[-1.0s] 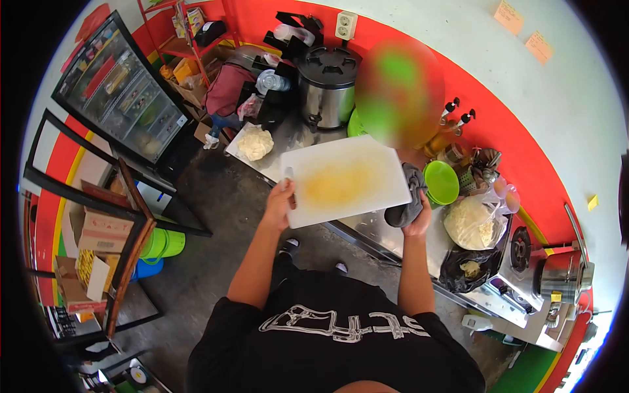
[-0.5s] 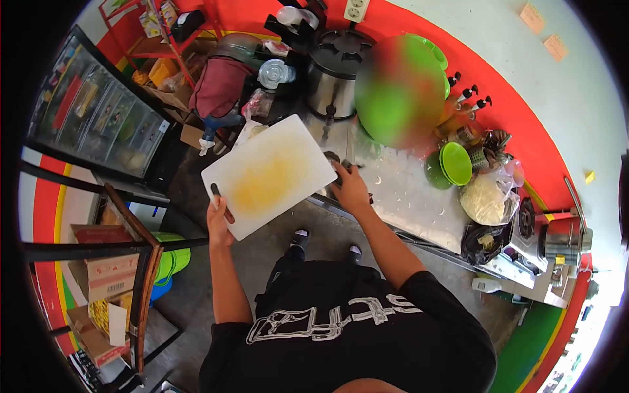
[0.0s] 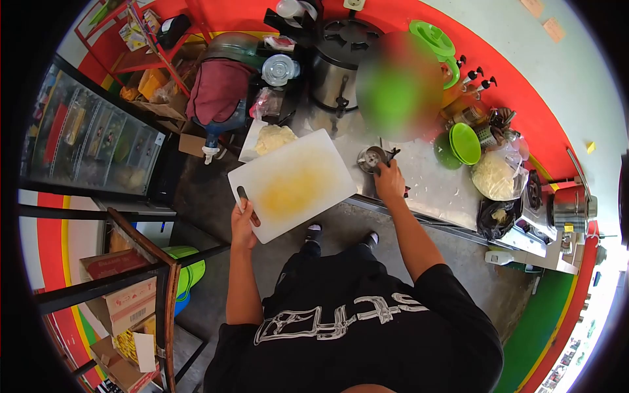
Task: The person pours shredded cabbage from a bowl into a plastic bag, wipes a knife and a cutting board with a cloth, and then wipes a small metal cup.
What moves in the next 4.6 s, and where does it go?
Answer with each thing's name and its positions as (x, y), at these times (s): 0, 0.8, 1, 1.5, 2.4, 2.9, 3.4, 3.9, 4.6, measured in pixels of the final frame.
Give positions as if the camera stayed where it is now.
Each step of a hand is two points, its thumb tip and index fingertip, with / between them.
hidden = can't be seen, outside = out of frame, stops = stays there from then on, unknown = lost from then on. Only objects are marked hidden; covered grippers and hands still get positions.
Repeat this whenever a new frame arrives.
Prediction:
white cutting board with yellow stain: (292, 185) (238, 201) (252, 198) (259, 182) (301, 167) (317, 167) (330, 161) (335, 151) (334, 146)
dark grey cloth: (383, 162) (310, 138) (342, 133) (325, 143) (354, 143) (373, 161) (367, 180) (371, 172) (446, 180)
left hand: (250, 200)/(246, 207) (202, 230)/(201, 238) (211, 222)/(209, 231) (219, 207)/(217, 216) (262, 192)/(255, 201) (286, 193)/(277, 200) (318, 192)/(310, 200) (330, 184)/(337, 194) (376, 183)/(373, 179)
right hand: (376, 175)/(379, 166) (308, 161)/(308, 143) (334, 152)/(340, 134) (321, 158)/(321, 142) (345, 174)/(337, 161) (371, 183)/(369, 168) (363, 181)/(369, 172) (367, 176)/(372, 164) (456, 172)/(452, 169)

